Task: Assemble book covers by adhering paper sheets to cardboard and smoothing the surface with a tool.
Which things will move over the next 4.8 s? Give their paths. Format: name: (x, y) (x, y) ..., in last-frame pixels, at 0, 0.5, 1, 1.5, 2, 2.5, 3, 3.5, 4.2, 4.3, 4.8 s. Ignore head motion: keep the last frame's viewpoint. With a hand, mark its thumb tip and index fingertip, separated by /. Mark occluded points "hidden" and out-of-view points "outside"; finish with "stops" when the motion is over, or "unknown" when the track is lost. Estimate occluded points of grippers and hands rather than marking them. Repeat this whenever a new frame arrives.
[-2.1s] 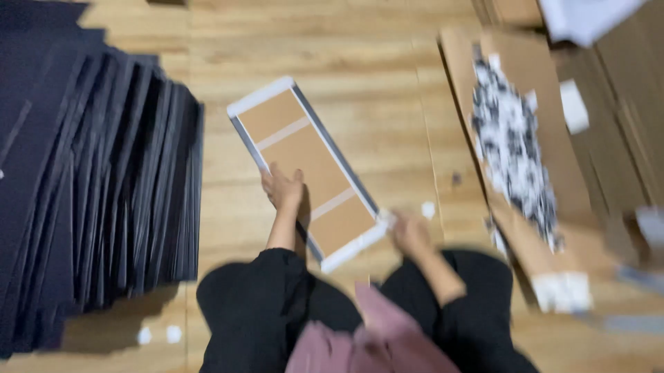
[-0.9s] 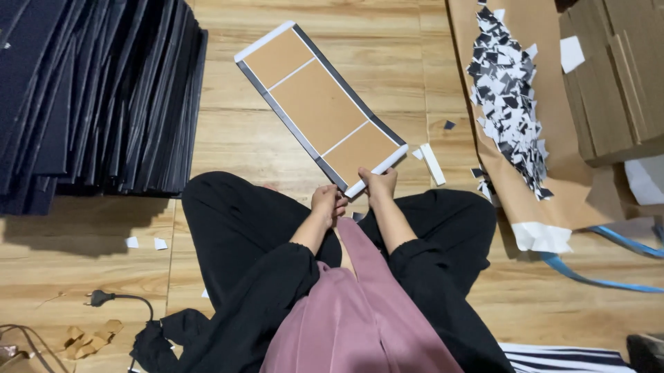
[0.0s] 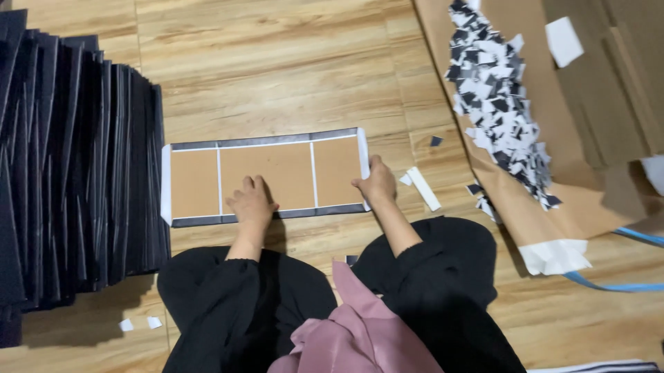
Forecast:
flat white smoothing tool: (424, 189) (424, 189) (424, 189) (424, 189) (418, 183) (373, 144) (359, 179) (354, 218) (352, 166) (351, 180) (362, 124)
left hand: (276, 208)/(258, 179) (347, 160)/(371, 145) (348, 156)/(364, 142) (338, 203)/(356, 158) (346, 186)/(359, 133) (349, 185)/(351, 142) (345, 185)/(349, 145) (342, 186)/(348, 144) (344, 186)/(343, 137) (343, 185)/(338, 141) (336, 213)/(317, 159)
right hand: (352, 185)/(368, 166) (350, 185)/(360, 152) (352, 210)/(364, 183) (354, 214)/(355, 197) (412, 189)/(421, 183) (369, 147)/(373, 137) (362, 187)/(363, 182) (357, 225)/(356, 217) (354, 173)/(352, 165) (353, 187)/(352, 180) (361, 133)/(363, 117)

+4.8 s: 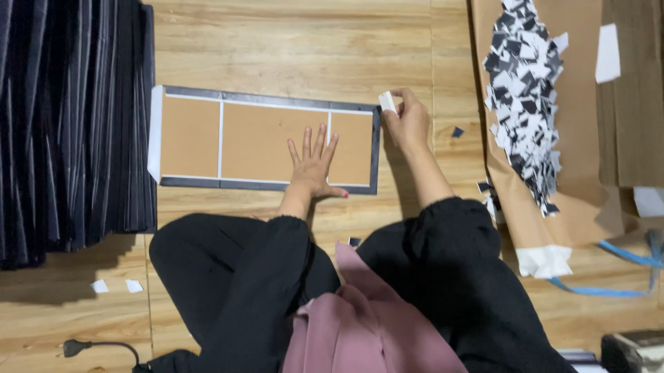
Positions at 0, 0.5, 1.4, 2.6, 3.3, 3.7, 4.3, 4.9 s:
brown cardboard book cover with dark paper edges: (273, 142) (272, 142) (272, 137) (292, 111) (291, 112) (280, 143) (279, 150) (277, 164)
flat white smoothing tool: (388, 104) (371, 168) (414, 178) (412, 192) (417, 173) (418, 171) (433, 187) (433, 187)
left hand: (348, 197)/(335, 135) (346, 196)/(336, 134) (347, 209)/(329, 176) (341, 166)/(324, 133) (303, 181)/(305, 164) (279, 197)/(281, 174) (311, 201)/(309, 167) (291, 199)/(303, 184)
right hand: (386, 113)/(393, 96) (375, 180)/(374, 170) (360, 161)/(370, 156) (394, 202)/(405, 179) (414, 184)/(428, 172) (410, 171)/(427, 155) (364, 145)/(392, 134) (364, 173)/(391, 161)

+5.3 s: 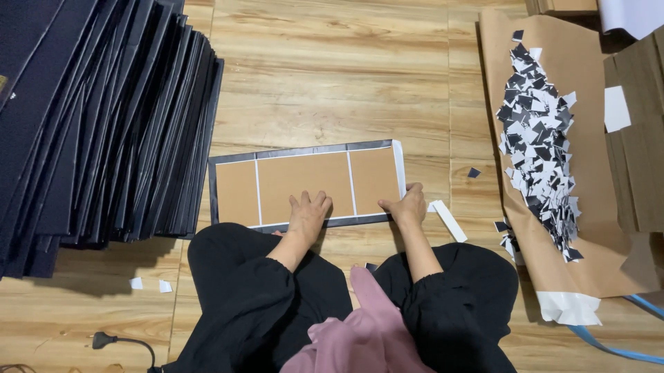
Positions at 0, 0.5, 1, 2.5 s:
flat white smoothing tool: (449, 221) (449, 221) (449, 221) (391, 153)
left hand: (314, 213)/(325, 205) (376, 169)/(389, 163) (389, 170)/(400, 165) (388, 194)/(391, 165)
right hand: (381, 204)/(409, 189) (388, 202)/(408, 169) (388, 200)/(399, 170) (398, 161)/(396, 158)

